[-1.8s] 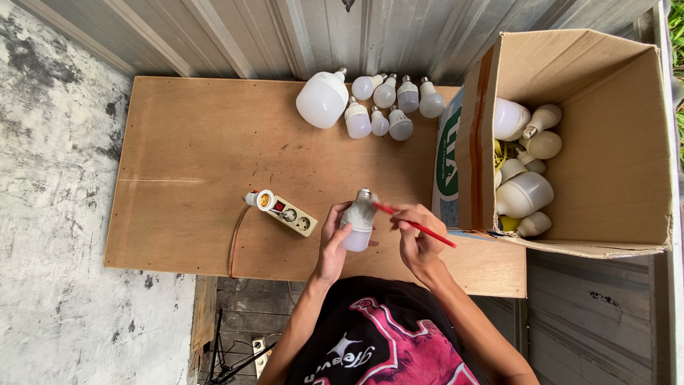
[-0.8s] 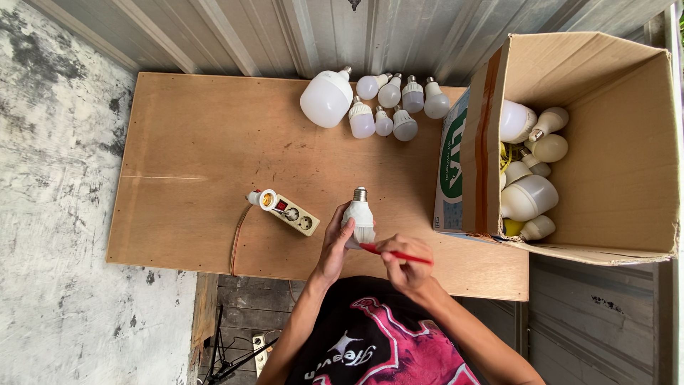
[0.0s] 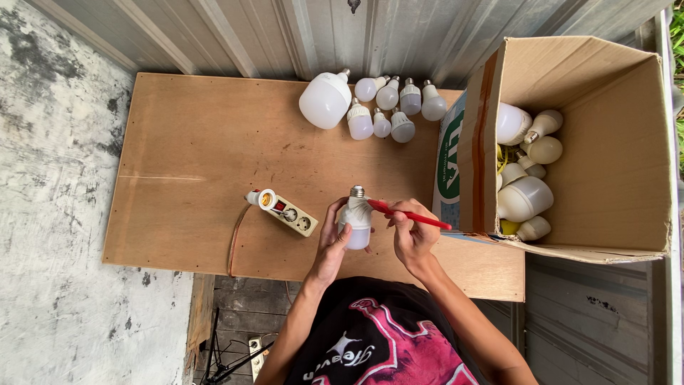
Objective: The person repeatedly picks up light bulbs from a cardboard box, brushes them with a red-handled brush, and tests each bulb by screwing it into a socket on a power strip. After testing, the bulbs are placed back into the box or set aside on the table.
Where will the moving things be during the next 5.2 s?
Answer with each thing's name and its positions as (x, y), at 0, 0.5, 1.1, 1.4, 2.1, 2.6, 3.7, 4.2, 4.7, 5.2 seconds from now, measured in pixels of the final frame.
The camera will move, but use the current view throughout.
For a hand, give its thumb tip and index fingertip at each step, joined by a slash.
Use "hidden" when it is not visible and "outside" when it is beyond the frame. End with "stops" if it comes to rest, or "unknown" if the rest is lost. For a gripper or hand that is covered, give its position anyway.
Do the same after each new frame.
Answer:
red-handled brush: (402, 215) (403, 222) (398, 229) (394, 222) (390, 246) (393, 223) (390, 257) (382, 252) (401, 227) (386, 226)
left hand: (349, 225)/(352, 199) (349, 226)/(357, 203) (336, 217)/(353, 202) (352, 230)/(354, 203) (346, 220)/(345, 194) (348, 228)/(355, 202) (331, 202)/(362, 200) (333, 205)/(359, 198) (329, 207)/(356, 203) (327, 212)/(352, 205)
right hand: (396, 214)/(394, 213) (396, 216)/(391, 218) (393, 224)/(388, 224) (392, 223)/(387, 220) (379, 244)/(380, 240) (386, 221)/(384, 220) (377, 266)/(379, 250) (370, 250)/(376, 244) (391, 223)/(388, 222) (378, 227)/(377, 225)

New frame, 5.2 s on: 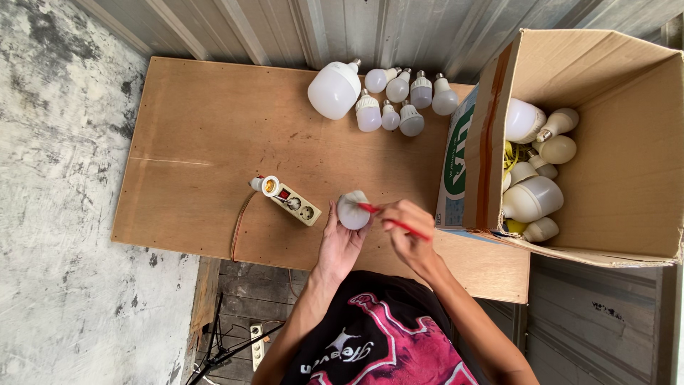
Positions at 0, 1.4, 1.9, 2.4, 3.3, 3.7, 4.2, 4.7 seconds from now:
white LED bulb: (354, 210) (349, 207) (315, 215) (305, 217) (278, 206) (269, 208) (266, 205) (264, 205)
red-handled brush: (389, 219) (419, 194) (400, 211) (381, 210) stops
left hand: (330, 203)/(355, 198) (329, 199)/(348, 193) (298, 213)/(315, 203) (286, 213)/(300, 206) (244, 210)/(265, 194) (245, 203)/(260, 193) stops
right hand: (381, 220)/(380, 218) (422, 187)/(410, 189) (400, 202)/(405, 205) (368, 208)/(381, 187) (286, 225)/(284, 195) (279, 226)/(271, 199) (281, 223)/(266, 201) (261, 199)/(272, 191)

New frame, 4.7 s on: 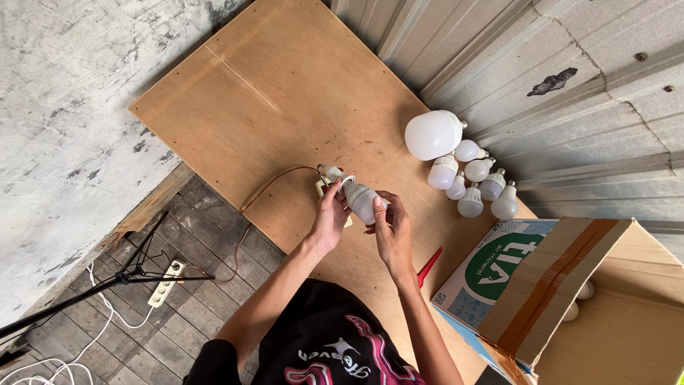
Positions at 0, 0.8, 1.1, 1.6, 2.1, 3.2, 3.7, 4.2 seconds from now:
right hand: (373, 199)/(374, 193) (356, 222)/(381, 189) (371, 207)/(387, 190) (365, 216)/(396, 186) (358, 216)/(388, 187) (356, 215)/(384, 189) (353, 216)/(377, 187) (353, 210)/(373, 186)

